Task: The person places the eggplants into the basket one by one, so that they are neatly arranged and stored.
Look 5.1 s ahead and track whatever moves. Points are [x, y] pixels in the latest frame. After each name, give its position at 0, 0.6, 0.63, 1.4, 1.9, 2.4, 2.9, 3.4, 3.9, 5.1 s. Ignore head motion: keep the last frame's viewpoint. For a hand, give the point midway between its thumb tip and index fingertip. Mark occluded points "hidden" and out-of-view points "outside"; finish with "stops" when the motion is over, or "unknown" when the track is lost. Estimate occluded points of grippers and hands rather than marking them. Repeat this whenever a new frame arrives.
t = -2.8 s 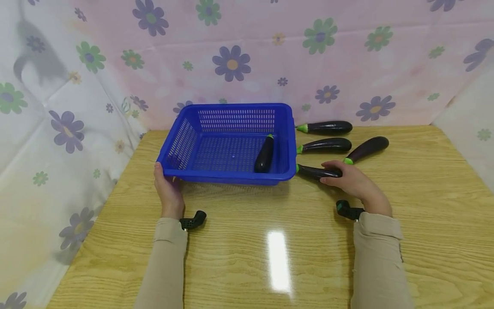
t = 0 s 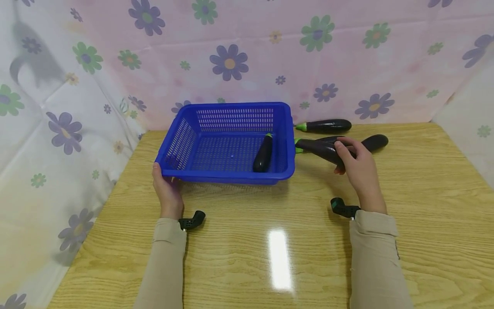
dark purple eggplant with green stem: [325, 150] [330, 137] [330, 137] [316, 138] [312, 140] [307, 139] [305, 138] [310, 136] [305, 135] [301, 138]
right hand: [343, 141] [348, 137] [348, 136] [337, 134] [333, 135] [322, 141] [315, 146] [322, 139] [320, 139] [318, 139]

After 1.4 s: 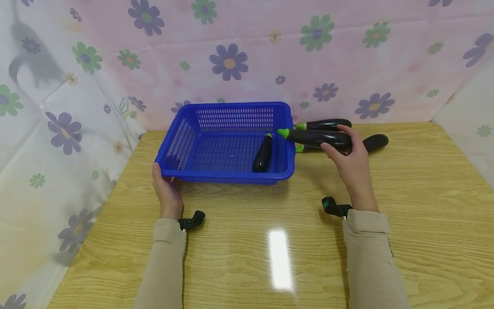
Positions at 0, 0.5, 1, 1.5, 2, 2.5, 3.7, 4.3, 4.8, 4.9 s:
dark purple eggplant with green stem: [316, 138] [312, 140] [307, 139] [305, 138] [310, 136] [305, 135] [301, 138] [300, 134] stops
right hand: [337, 134] [333, 135] [322, 141] [315, 146] [322, 139] [320, 139] [318, 139] [313, 140] stops

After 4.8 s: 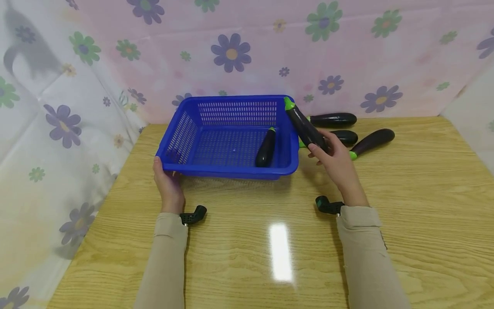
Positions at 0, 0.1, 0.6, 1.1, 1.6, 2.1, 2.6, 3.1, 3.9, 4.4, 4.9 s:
dark purple eggplant with green stem: [306, 129] [305, 129] [307, 129] [307, 128] [306, 128] [302, 131] [289, 133] [278, 144] [238, 162] stops
right hand: [319, 136] [319, 137] [318, 138] [319, 138] [319, 137] [319, 131] [312, 130] [292, 137] [305, 138] [341, 137] [371, 140]

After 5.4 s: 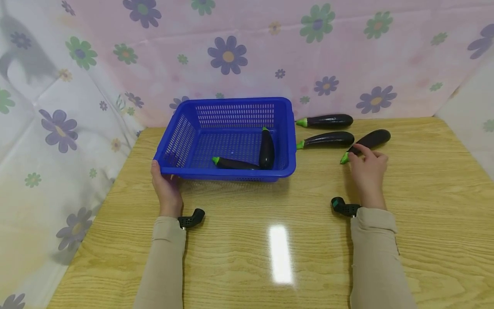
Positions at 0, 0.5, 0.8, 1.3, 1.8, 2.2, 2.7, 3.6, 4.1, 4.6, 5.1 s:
dark purple eggplant with green stem: [368, 142] [369, 143] [369, 143] [372, 148] [377, 147] [382, 143] [383, 131] [350, 115] [323, 115] [315, 120] [310, 123]
right hand: [359, 147] [348, 153] [349, 151] [347, 153] [353, 151] [364, 142] [368, 133] [340, 127] [317, 131] [311, 134] [306, 137]

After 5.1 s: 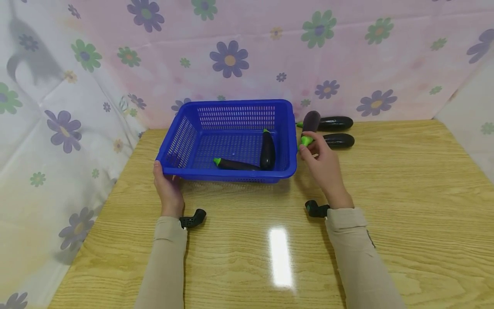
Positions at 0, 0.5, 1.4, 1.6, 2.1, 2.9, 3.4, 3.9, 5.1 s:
dark purple eggplant with green stem: [310, 125] [300, 136] [300, 137] [302, 138] [306, 143] [309, 144] [310, 144] [308, 143] [302, 138]
right hand: [307, 139] [304, 142] [299, 147] [298, 150] [295, 154] [294, 157] [294, 158] [295, 158] [302, 148]

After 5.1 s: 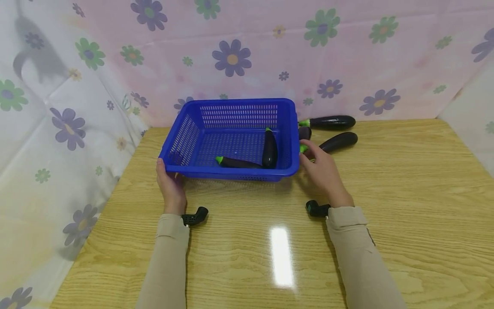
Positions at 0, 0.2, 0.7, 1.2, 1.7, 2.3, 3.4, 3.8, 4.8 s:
dark purple eggplant with green stem: [304, 136] [304, 137] [306, 139] [307, 139] [312, 142] stops
right hand: [304, 146] [304, 147] [297, 153] stops

